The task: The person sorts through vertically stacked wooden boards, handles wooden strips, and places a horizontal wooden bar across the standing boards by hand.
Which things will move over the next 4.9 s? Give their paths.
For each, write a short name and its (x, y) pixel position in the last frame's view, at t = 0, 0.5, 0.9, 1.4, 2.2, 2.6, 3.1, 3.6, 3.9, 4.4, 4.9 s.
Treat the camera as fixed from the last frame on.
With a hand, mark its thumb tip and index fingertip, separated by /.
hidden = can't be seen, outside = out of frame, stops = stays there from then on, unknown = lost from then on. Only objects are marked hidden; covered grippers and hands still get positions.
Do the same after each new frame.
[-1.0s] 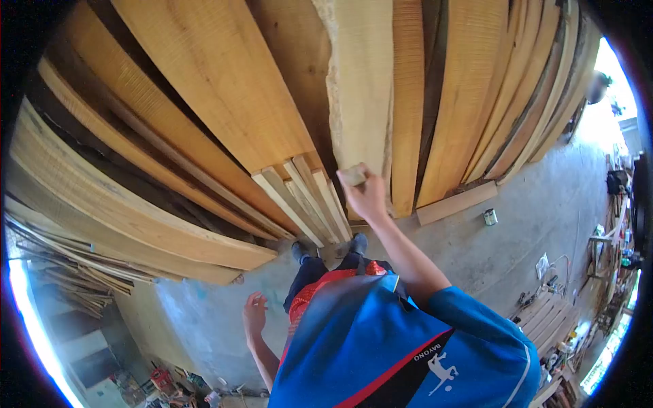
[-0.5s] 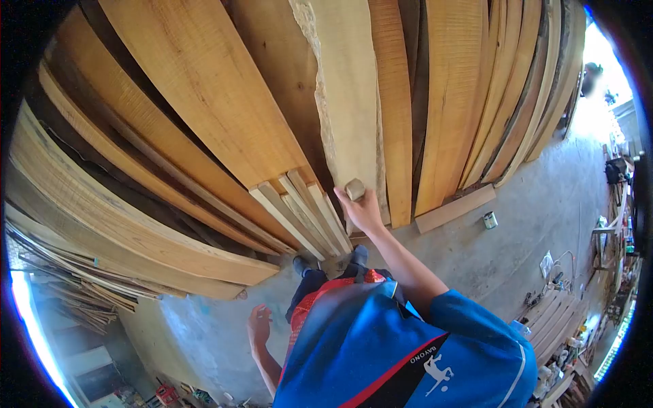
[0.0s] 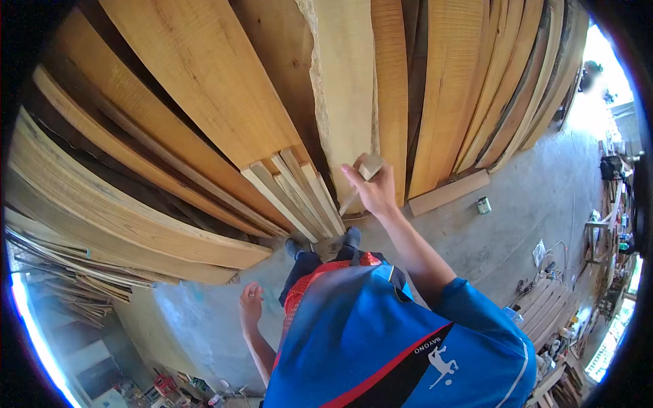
long square wooden bar: (359, 182) (361, 202) (386, 220) (416, 249) (456, 254) (463, 269) (450, 259) (442, 233) (429, 230) (419, 234) (408, 235)
left hand: (259, 288)/(257, 283) (251, 279)/(249, 275) (249, 263)/(247, 258) (258, 248)/(256, 246) (308, 208)/(303, 196) (317, 194)/(319, 173) (318, 196)/(319, 172) (308, 182)/(295, 171) (240, 175)/(246, 178) (252, 171)/(250, 181) (252, 171)/(254, 178)
right hand: (344, 167)/(353, 177) (364, 188)/(370, 191) (398, 202)/(396, 200) (611, 266)/(601, 280) (582, 317)/(578, 275) (550, 313)/(551, 297) (537, 286)/(532, 286) (527, 265)/(525, 267) (492, 238)/(492, 244) (479, 236)/(479, 242) (480, 241)/(482, 249)

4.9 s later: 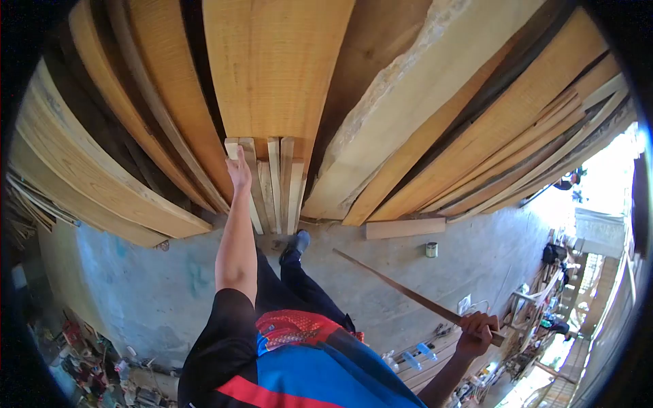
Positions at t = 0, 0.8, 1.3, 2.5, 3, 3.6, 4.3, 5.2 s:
long square wooden bar: (416, 297) (447, 335) (377, 307) (249, 201) (281, 130) (272, 154) (291, 125) (274, 136)
left hand: (239, 147)/(234, 154) (253, 222)/(247, 217) (297, 293)/(280, 251) (241, 217)/(214, 195) (272, 147)/(251, 127) (307, 169)/(291, 144) (289, 133)/(281, 118) (214, 152)/(210, 155)
right hand: (487, 325)/(481, 330) (497, 344)/(490, 342) (523, 317)/(511, 316) (398, 213)/(373, 229) (329, 133)/(342, 120) (354, 166)/(365, 157) (330, 132)/(341, 122) (329, 149)/(348, 132)

